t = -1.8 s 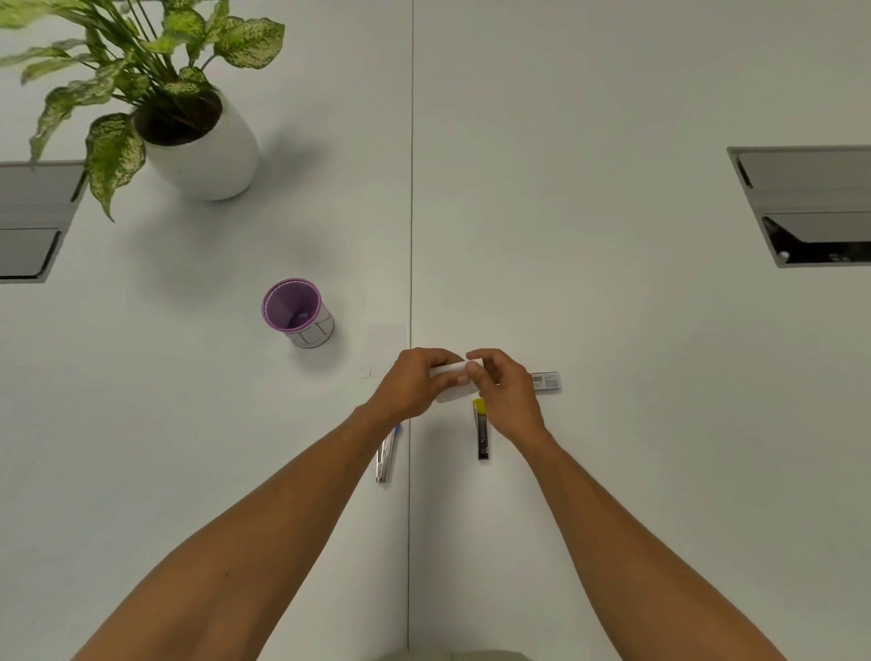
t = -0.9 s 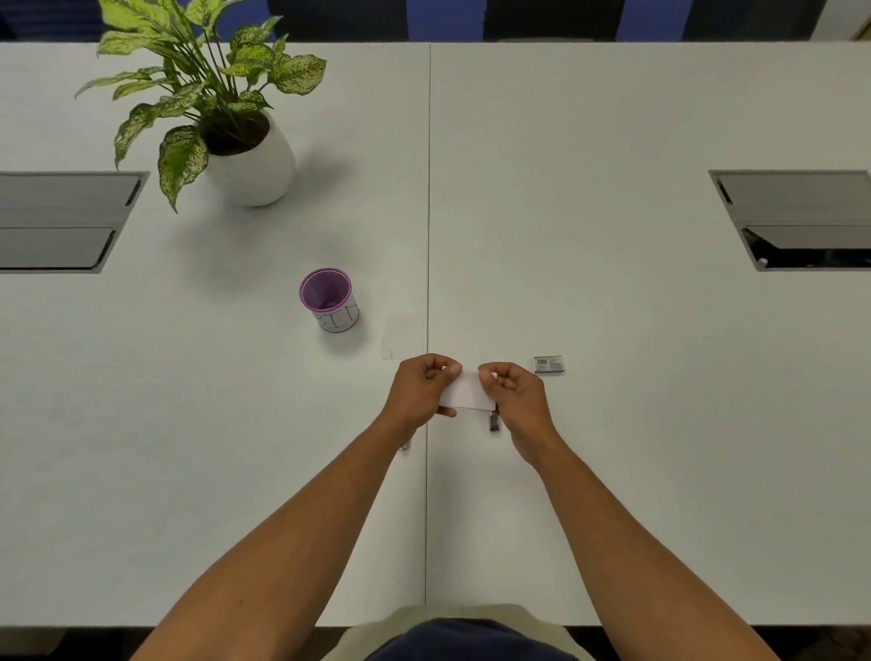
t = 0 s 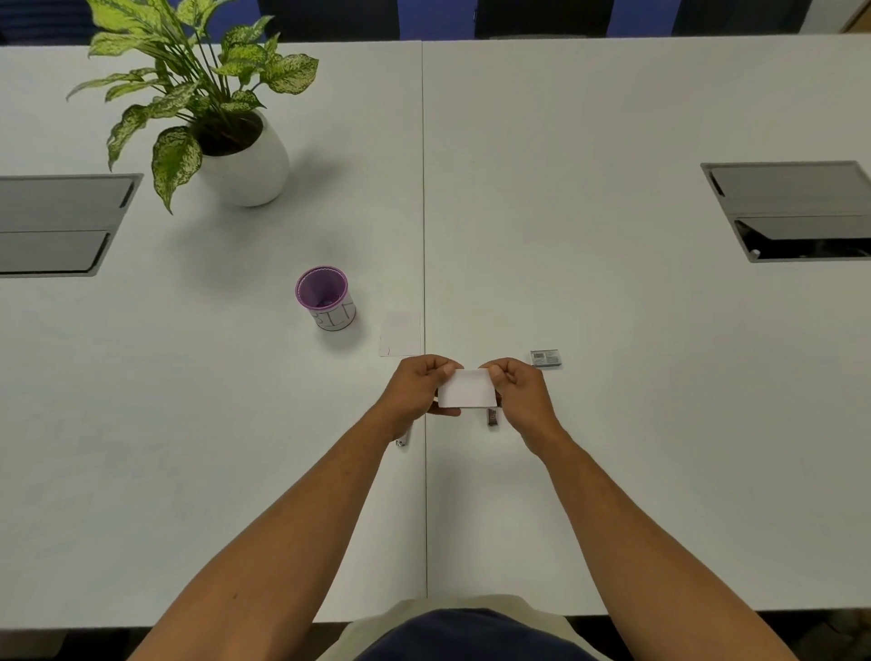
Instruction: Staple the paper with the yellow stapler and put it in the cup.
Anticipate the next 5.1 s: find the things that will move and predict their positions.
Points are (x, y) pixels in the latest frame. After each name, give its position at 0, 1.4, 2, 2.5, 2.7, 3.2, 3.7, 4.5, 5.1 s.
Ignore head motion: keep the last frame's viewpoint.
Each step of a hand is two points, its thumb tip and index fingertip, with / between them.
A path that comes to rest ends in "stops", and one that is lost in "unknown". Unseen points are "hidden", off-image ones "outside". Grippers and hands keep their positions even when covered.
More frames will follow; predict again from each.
small white paper: (468, 388) (441, 380) (448, 358) (458, 368) (461, 373) (465, 376) (455, 380) stops
yellow stapler: (493, 417) (480, 401) (480, 403) (473, 402) (475, 400) (477, 404) (485, 421) (502, 404) (495, 413)
left hand: (451, 365)/(461, 374) (425, 376)/(426, 380) (431, 356)/(432, 358) (443, 364)/(444, 366) (447, 371)/(448, 372) (450, 372)/(448, 374) (438, 379)/(440, 373) (432, 380)/(442, 370) (419, 365)/(426, 358)
right hand: (494, 367)/(480, 372) (480, 386)/(492, 394) (471, 394)/(472, 390) (467, 392)/(462, 389) (468, 388)/(463, 389) (463, 393)/(466, 394) (470, 415)/(477, 409) (479, 393)/(503, 396) (475, 375)/(471, 384)

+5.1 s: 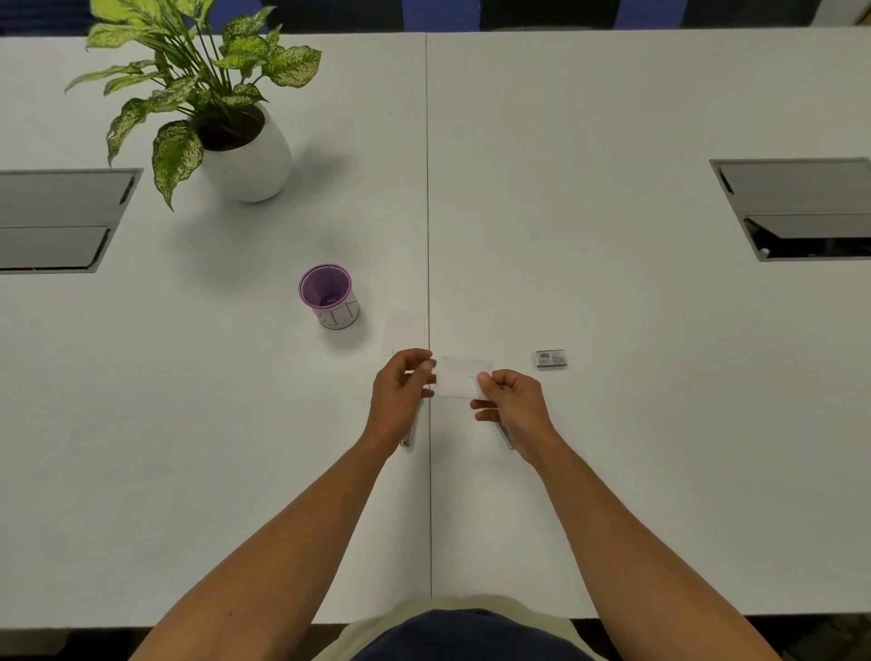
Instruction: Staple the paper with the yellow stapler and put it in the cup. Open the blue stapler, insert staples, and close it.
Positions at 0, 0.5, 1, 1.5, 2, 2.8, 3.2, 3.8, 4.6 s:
small white paper: (463, 377) (454, 385) (457, 388) (438, 386) (392, 334) (333, 291) stops
blue stapler: (408, 436) (408, 436) (408, 436) (408, 436) (408, 436) (408, 436) (408, 436) (408, 436) (416, 414)
left hand: (425, 366)/(432, 359) (431, 373)/(429, 398) (435, 377)/(439, 389) (413, 374)/(415, 398) (333, 331)/(332, 320) (299, 289)/(303, 283) (296, 281)/(292, 285) (386, 391)/(380, 385) (405, 397)/(406, 389)
right hand: (481, 376)/(477, 385) (473, 379)/(469, 393) (471, 377)/(476, 387) (453, 379)/(453, 382) (411, 327)/(412, 327) (338, 279)/(343, 268) (341, 271)/(355, 272) (426, 393)/(431, 388) (420, 391)/(418, 394)

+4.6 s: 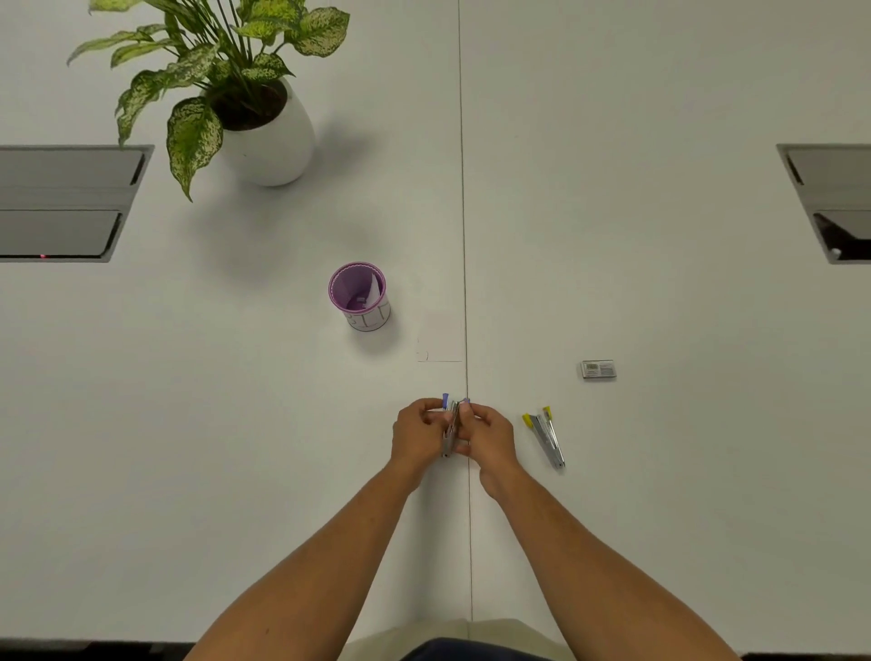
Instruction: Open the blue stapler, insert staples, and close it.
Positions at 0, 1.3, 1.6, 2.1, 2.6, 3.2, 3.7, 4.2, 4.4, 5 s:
blue stapler: (452, 425) (476, 427) (484, 435) (483, 435) (490, 437) (491, 437) (485, 441) (467, 445) (462, 442) (449, 425)
left hand: (445, 412)/(446, 403) (445, 369)/(464, 374) (460, 367)/(486, 379) (480, 385)/(482, 363) (480, 400)/(486, 392) (491, 431)/(501, 419) (483, 444)/(483, 415) (458, 441)/(464, 426) (452, 438)/(460, 427) (432, 430)/(443, 425)
right hand: (461, 406)/(458, 408) (486, 414)/(466, 422) (483, 411)/(462, 419) (488, 406)/(465, 410) (489, 417)/(477, 417) (492, 407)/(474, 408) (483, 411)/(468, 410) (470, 421)/(464, 420) (466, 416)/(459, 420) (450, 409)/(451, 406)

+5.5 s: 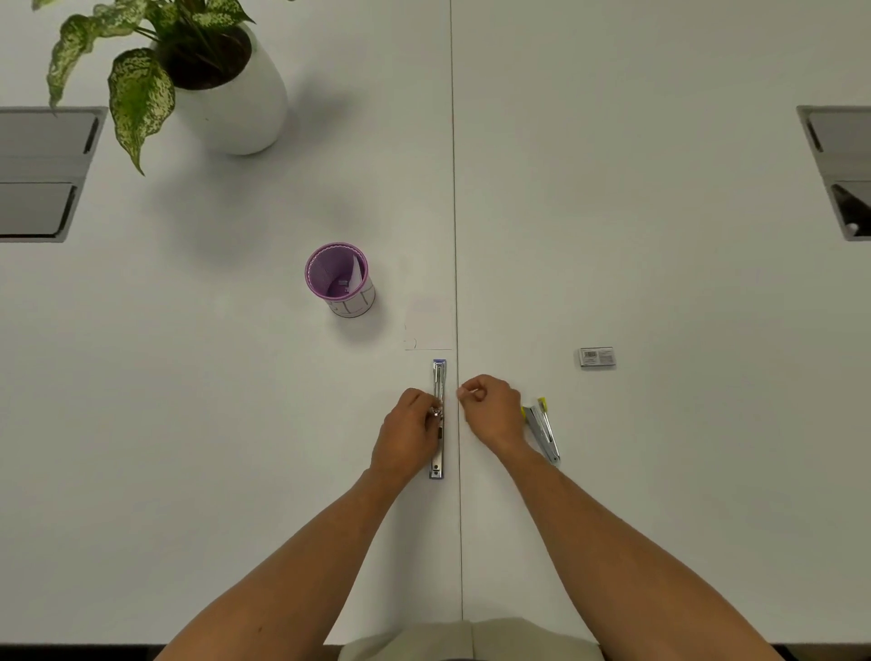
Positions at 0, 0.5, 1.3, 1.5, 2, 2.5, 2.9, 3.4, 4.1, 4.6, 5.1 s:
blue stapler: (438, 418) (446, 451) stops
small staple box: (596, 357) (596, 357) (492, 402) (486, 406) (490, 415) (498, 420) (502, 421) (506, 419) (506, 419) (513, 418) (516, 429)
strip of staples: hidden hidden hidden hidden hidden hidden hidden hidden hidden (461, 409) (409, 428)
left hand: (429, 417)/(436, 410) (450, 417)/(445, 388) (483, 421)/(480, 384) (476, 428)/(472, 397) (481, 445)/(477, 412) (482, 454)/(482, 425) (483, 455)/(482, 423) (490, 437)/(489, 429) (482, 430)/(479, 426) (449, 408)/(452, 418) (404, 430)/(406, 437)
right hand: (463, 389)/(462, 393) (588, 383)/(605, 344) (491, 421)/(491, 392) (484, 426)/(496, 392) (504, 427)/(511, 421) (519, 430)/(514, 430) (531, 427)/(518, 427) (532, 427)/(524, 423) (528, 427)/(520, 426) (540, 427)/(534, 425) (541, 436)/(535, 437)

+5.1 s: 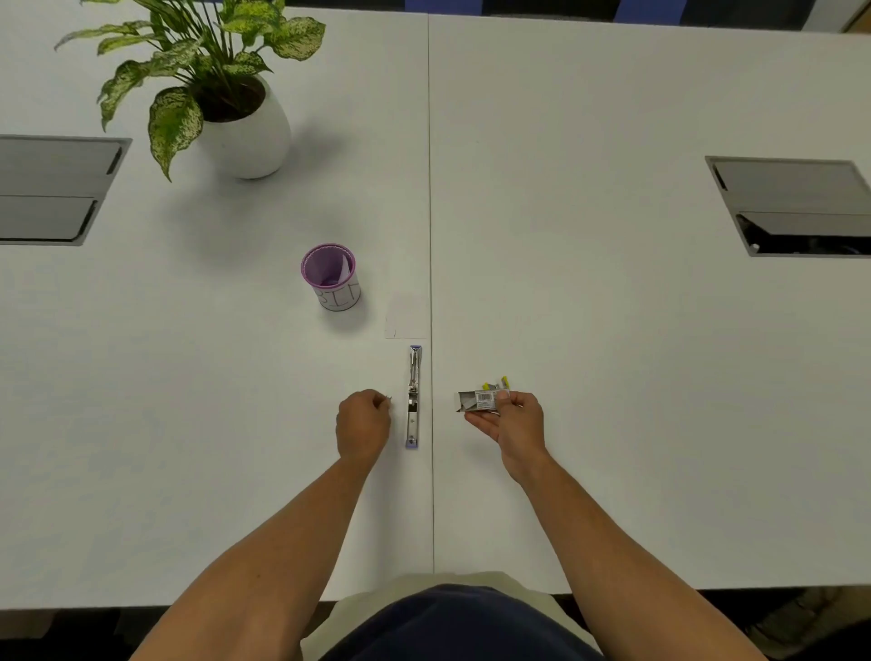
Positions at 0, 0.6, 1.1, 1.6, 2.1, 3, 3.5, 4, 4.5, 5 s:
blue stapler: (414, 397) (414, 397) (414, 397) (414, 397) (414, 397) (414, 397) (414, 397) (414, 397) (428, 371) (446, 384)
small staple box: (482, 401) (475, 393) (474, 390) (473, 388) (466, 394) (467, 408) (534, 364) (538, 345) stops
left hand: (383, 400)/(385, 408) (391, 395)/(390, 392) (447, 394)/(448, 376) (454, 398)/(451, 384) (466, 407)/(452, 401) (464, 421)/(459, 394) (432, 395)/(395, 364) (432, 391)/(410, 386) (416, 388)/(410, 394) (444, 389)/(436, 397)
right hand: (500, 395)/(495, 396) (494, 387)/(488, 386) (491, 384)/(488, 383) (490, 384)/(492, 373) (478, 385)/(473, 381) (474, 401)/(473, 394) (540, 358)/(549, 360) (545, 347)/(552, 346) (544, 350)/(547, 352) (450, 385)/(429, 389)

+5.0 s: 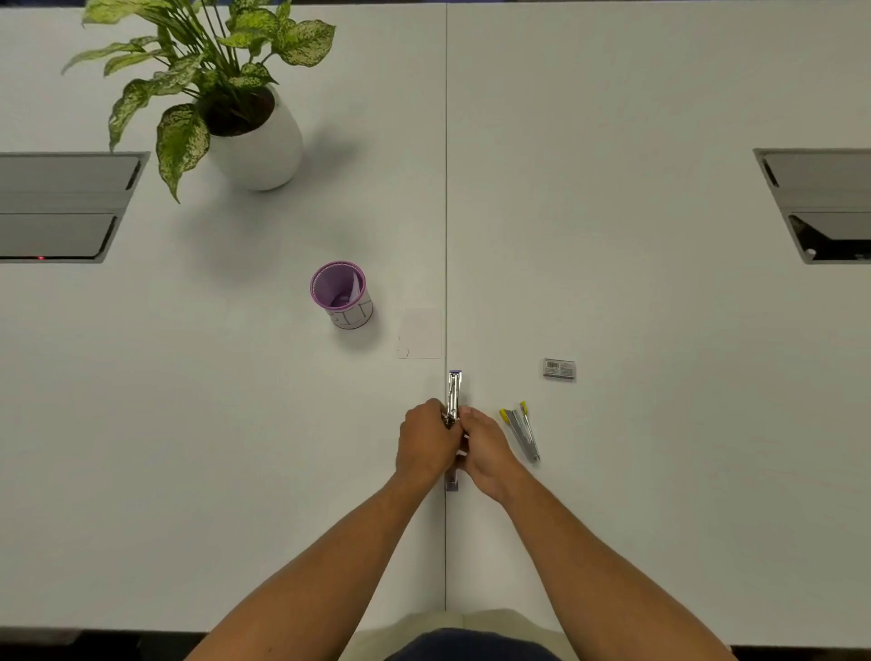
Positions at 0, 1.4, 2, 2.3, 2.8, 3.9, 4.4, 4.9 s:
blue stapler: (453, 431) (470, 442) stops
strip of staples: hidden (408, 435) (453, 412) (454, 408) hidden hidden hidden hidden
left hand: (456, 418)/(448, 428) (409, 441)/(409, 430) (457, 414)/(454, 410) (451, 404)/(455, 409) (453, 407)/(454, 412) (451, 411)/(454, 409) (458, 406)/(463, 400) (453, 412)/(442, 384)
right hand: (462, 414)/(440, 418) (471, 425)/(457, 425) (469, 426)/(454, 427) (466, 425)/(450, 425) (464, 420)/(451, 424) (462, 418)/(448, 421) (465, 420)/(447, 420) (465, 428)/(443, 428)

